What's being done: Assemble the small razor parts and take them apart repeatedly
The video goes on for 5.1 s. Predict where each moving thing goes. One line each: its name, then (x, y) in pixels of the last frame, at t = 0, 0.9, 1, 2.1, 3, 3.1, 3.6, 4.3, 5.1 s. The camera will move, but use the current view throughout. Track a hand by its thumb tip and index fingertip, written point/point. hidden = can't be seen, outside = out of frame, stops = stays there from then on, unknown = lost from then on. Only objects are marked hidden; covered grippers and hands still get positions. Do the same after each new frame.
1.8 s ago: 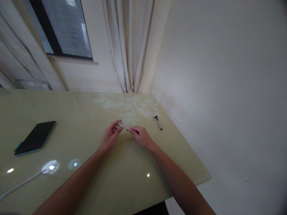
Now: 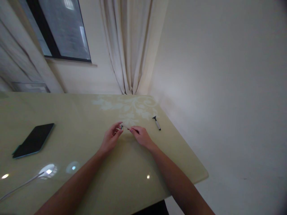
right hand: (131, 128)/(128, 130) (130, 128)/(129, 131) (131, 127)/(129, 130) (129, 129)/(128, 133) (129, 128)/(128, 132) (129, 128)/(127, 131) (129, 128)/(127, 131) (129, 129)/(129, 132) (129, 131)/(131, 136)

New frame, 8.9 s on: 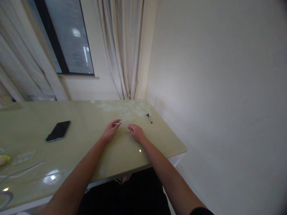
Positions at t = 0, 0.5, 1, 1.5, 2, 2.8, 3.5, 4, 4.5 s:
green razor cartridge: (120, 122) (120, 122) (120, 122) (120, 122) (120, 122) (120, 122) (121, 122) (123, 125) (125, 129)
white toothbrush with dark bristles: (127, 125) (128, 125) (128, 125) (128, 125) (129, 124) (128, 125) (127, 126) (153, 116) (150, 121)
left hand: (121, 123)/(121, 120) (121, 123)/(121, 120) (121, 123)/(121, 120) (121, 123)/(121, 120) (121, 124)/(121, 120) (121, 124)/(121, 121) (121, 124)/(121, 121) (124, 127)/(123, 124) (126, 132)/(125, 128)
right hand: (129, 126)/(127, 126) (129, 126)/(128, 126) (129, 126)/(128, 127) (129, 126)/(127, 126) (129, 126)/(128, 126) (128, 127)/(127, 125) (128, 127)/(127, 126) (150, 119)/(152, 118) (148, 125)/(149, 127)

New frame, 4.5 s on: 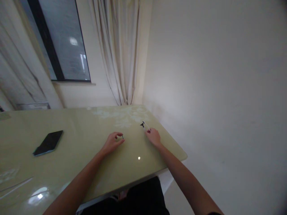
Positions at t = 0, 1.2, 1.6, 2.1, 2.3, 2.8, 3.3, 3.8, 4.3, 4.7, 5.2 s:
green razor cartridge: (123, 137) (145, 135) (146, 136) (146, 135) (146, 135) (146, 136) (146, 136) (146, 135) (122, 138) (107, 146) (107, 147)
white toothbrush with dark bristles: (148, 127) (157, 134) (161, 131) (162, 133) (162, 133) stops
silver and black razor handle: (145, 128) (153, 136) (154, 138) (154, 138) (154, 138) (154, 138) (154, 138) (154, 138) (154, 138) (154, 138) (153, 135)
dark razor cartridge: (142, 124) (148, 130) stops
left hand: (123, 140)/(122, 136) (146, 138)/(145, 134) (147, 138)/(145, 135) (147, 138)/(146, 134) (147, 138)/(146, 134) (146, 136)/(143, 132) (125, 139)/(121, 146) (120, 136)/(113, 143) (111, 133)/(107, 141) (103, 132)/(101, 138) (108, 149)/(108, 144)
right hand: (147, 132)/(148, 133) (154, 139)/(156, 141) (159, 135)/(158, 135) (163, 137)/(160, 135) (162, 137)/(159, 135) (162, 138)/(159, 135) (155, 134)/(154, 133) (148, 138)/(147, 134) (120, 144)/(122, 136) (109, 150)/(111, 139) (153, 138)/(153, 135)

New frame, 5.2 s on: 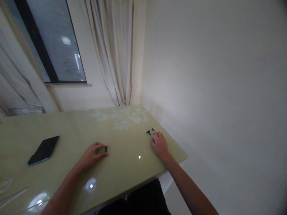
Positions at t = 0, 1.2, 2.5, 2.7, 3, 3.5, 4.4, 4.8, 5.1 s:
white toothbrush with dark bristles: (154, 130) (154, 130) (154, 130) (158, 137) (144, 140) (123, 148) stops
silver and black razor handle: (152, 137) (133, 138) (113, 147) stops
dark razor cartridge: (148, 131) (129, 132) (110, 139) stops
left hand: (107, 153)/(107, 147) (107, 151)/(106, 146) (104, 152)/(103, 146) (104, 151)/(103, 146) (104, 151)/(103, 147) (114, 155)/(114, 147) (109, 150)/(109, 145) (102, 150)/(99, 145) (100, 149)/(93, 157)
right hand: (152, 138)/(152, 135) (134, 140)/(131, 140) (147, 134)/(147, 131) (160, 135)/(161, 133) (145, 138)/(145, 138) (122, 146)/(121, 141) (120, 144)/(121, 141) (127, 141)/(128, 140) (138, 130)/(141, 135)

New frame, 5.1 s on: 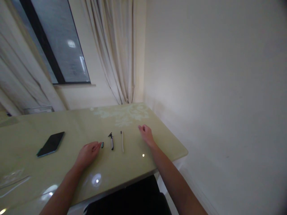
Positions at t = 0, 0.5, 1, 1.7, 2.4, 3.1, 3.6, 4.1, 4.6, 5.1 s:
silver and black razor handle: (112, 142) (112, 142) (111, 140) (131, 136) (129, 138) (128, 140) (128, 140) (128, 141) (130, 139) (140, 126)
dark razor cartridge: (110, 134) (110, 134) (109, 134) (132, 128) (124, 138) (124, 140) (124, 140) (124, 141) (125, 141) (133, 136)
left hand: (101, 144)/(95, 152) (101, 144)/(98, 152) (116, 141)/(109, 147) (131, 140)/(129, 142) (126, 142)/(126, 132) (126, 144)/(128, 136) (127, 145)/(128, 136) (127, 147)/(127, 137) (127, 146)/(128, 136) (135, 140)/(135, 133)
right hand: (139, 126)/(141, 132) (135, 129)/(140, 137) (132, 133)/(137, 139) (130, 132)/(129, 136) (129, 137)/(132, 143) (128, 139)/(134, 145) (128, 139)/(135, 145) (129, 140)/(134, 145) (129, 139)/(134, 145) (138, 125)/(140, 132)

